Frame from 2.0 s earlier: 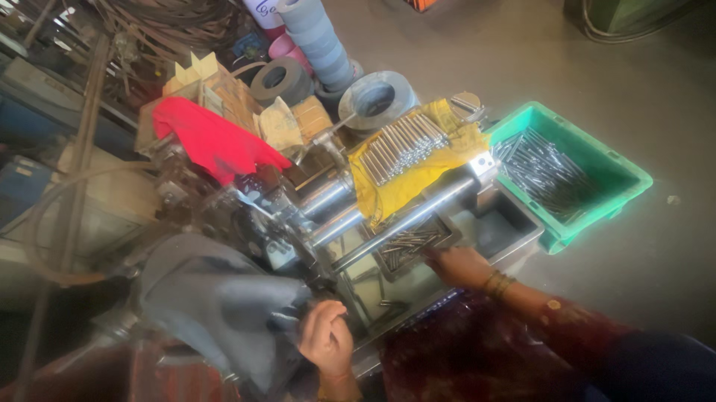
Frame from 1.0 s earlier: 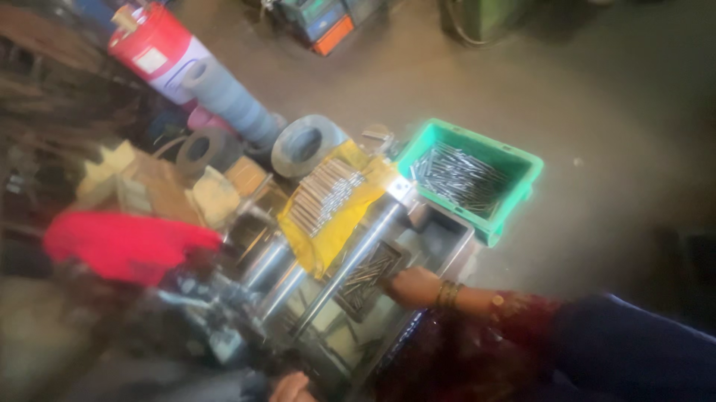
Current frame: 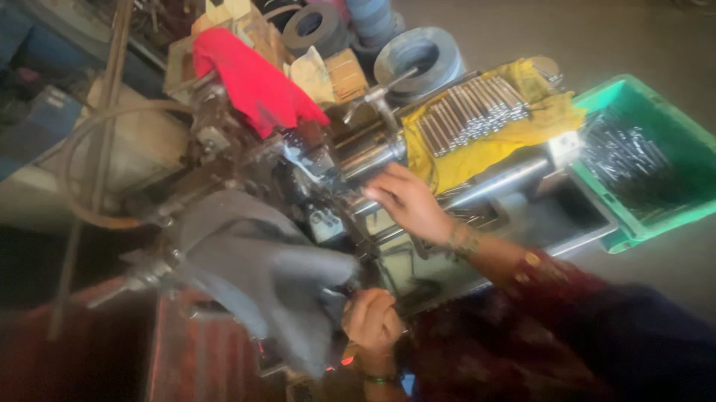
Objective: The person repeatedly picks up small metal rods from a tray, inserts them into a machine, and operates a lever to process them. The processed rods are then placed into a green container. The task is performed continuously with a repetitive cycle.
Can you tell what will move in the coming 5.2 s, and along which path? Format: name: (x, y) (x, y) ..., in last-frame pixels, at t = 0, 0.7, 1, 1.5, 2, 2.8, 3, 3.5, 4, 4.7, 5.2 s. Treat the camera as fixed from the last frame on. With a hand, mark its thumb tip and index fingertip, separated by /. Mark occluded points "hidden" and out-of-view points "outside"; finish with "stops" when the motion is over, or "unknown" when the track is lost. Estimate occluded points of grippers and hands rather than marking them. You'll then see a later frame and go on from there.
small metal rod: (360, 198) (361, 175) (361, 165) (362, 149) (333, 166) (331, 167) hidden hidden hidden hidden hidden
right hand: (370, 197)/(372, 192) (320, 176)/(324, 173) (319, 175)/(322, 174) (361, 145)/(363, 150) (353, 155)/(345, 155) (343, 173)/(335, 161) (346, 168)/(340, 148) (341, 177)/(324, 165) (354, 185)/(332, 159) (356, 193)/(333, 163) (356, 194)/(334, 165)

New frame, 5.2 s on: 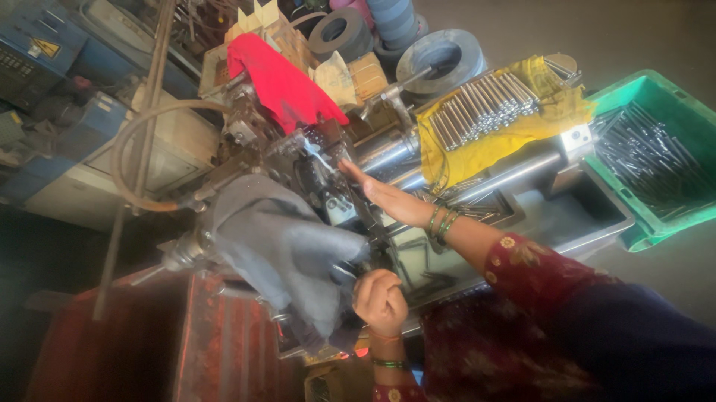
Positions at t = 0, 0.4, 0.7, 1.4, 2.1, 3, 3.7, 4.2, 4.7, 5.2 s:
left hand: (388, 278)/(395, 276) (385, 275)/(392, 274) (380, 274)/(388, 271) (379, 279)/(391, 274) (378, 280)/(389, 274) (371, 280)/(381, 277) (368, 278)/(377, 277) (367, 278)/(379, 277) stops
right hand: (365, 184)/(346, 160) (363, 186)/(345, 161) (363, 185)/(344, 161) (431, 137)/(421, 124) (501, 78)/(507, 66) (576, 109)/(569, 106) (522, 217)/(527, 218) (524, 220)/(526, 214) (524, 216)/(528, 213) (516, 215)/(525, 213)

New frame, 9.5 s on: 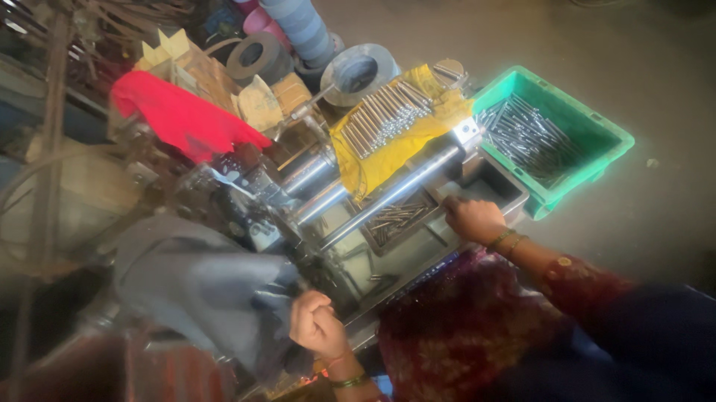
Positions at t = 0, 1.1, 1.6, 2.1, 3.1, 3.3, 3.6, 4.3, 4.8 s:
machine lever handle: (294, 296) hidden hidden hidden (311, 298) stops
left hand: (315, 301)/(325, 295) (332, 284)/(343, 281) unknown
right hand: (448, 213)/(450, 207) (229, 234)/(229, 231) (240, 216)/(230, 207) (232, 213)/(222, 208) (278, 181)/(271, 180) (280, 189)/(275, 177) (276, 193)/(264, 185) stops

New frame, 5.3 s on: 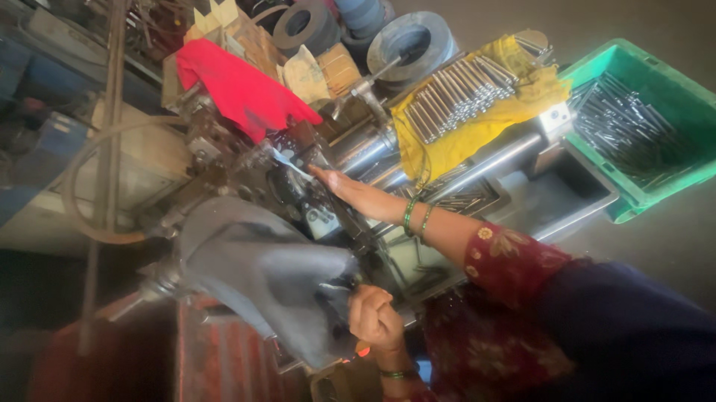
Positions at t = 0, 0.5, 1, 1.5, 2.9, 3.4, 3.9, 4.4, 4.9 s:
small metal rod: hidden hidden hidden hidden hidden (489, 200) (491, 222) (490, 212) (488, 209)
right hand: (331, 177)/(312, 166) (329, 177)/(312, 165) (330, 178)/(310, 167) (332, 176)/(312, 166) (500, 57)/(505, 47) (490, 201)/(482, 193) (490, 226)/(490, 223) (490, 217)/(486, 215) (492, 213)/(486, 209)

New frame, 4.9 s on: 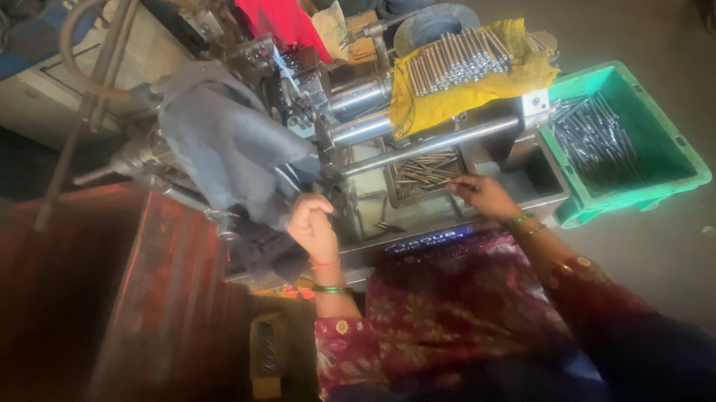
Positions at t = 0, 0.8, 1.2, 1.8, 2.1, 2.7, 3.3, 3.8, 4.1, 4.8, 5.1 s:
machine lever handle: (296, 194) (297, 194) (300, 200) (307, 201) (308, 201) (307, 204) stops
small metal rod: (450, 185) hidden hidden hidden hidden hidden (356, 124) hidden hidden hidden hidden
left hand: (318, 202)/(327, 208) (324, 201)/(334, 203) (332, 201)/(343, 198) (340, 206)/(349, 205) (340, 207)/(350, 207) stops
right hand: (451, 189)/(449, 187) (444, 191)/(445, 185) (440, 191)/(444, 189) (439, 189)/(444, 189) (442, 187)/(445, 183) (441, 186)/(444, 181) (356, 132)/(361, 126) (303, 90)/(316, 94) (297, 90)/(305, 90) stops

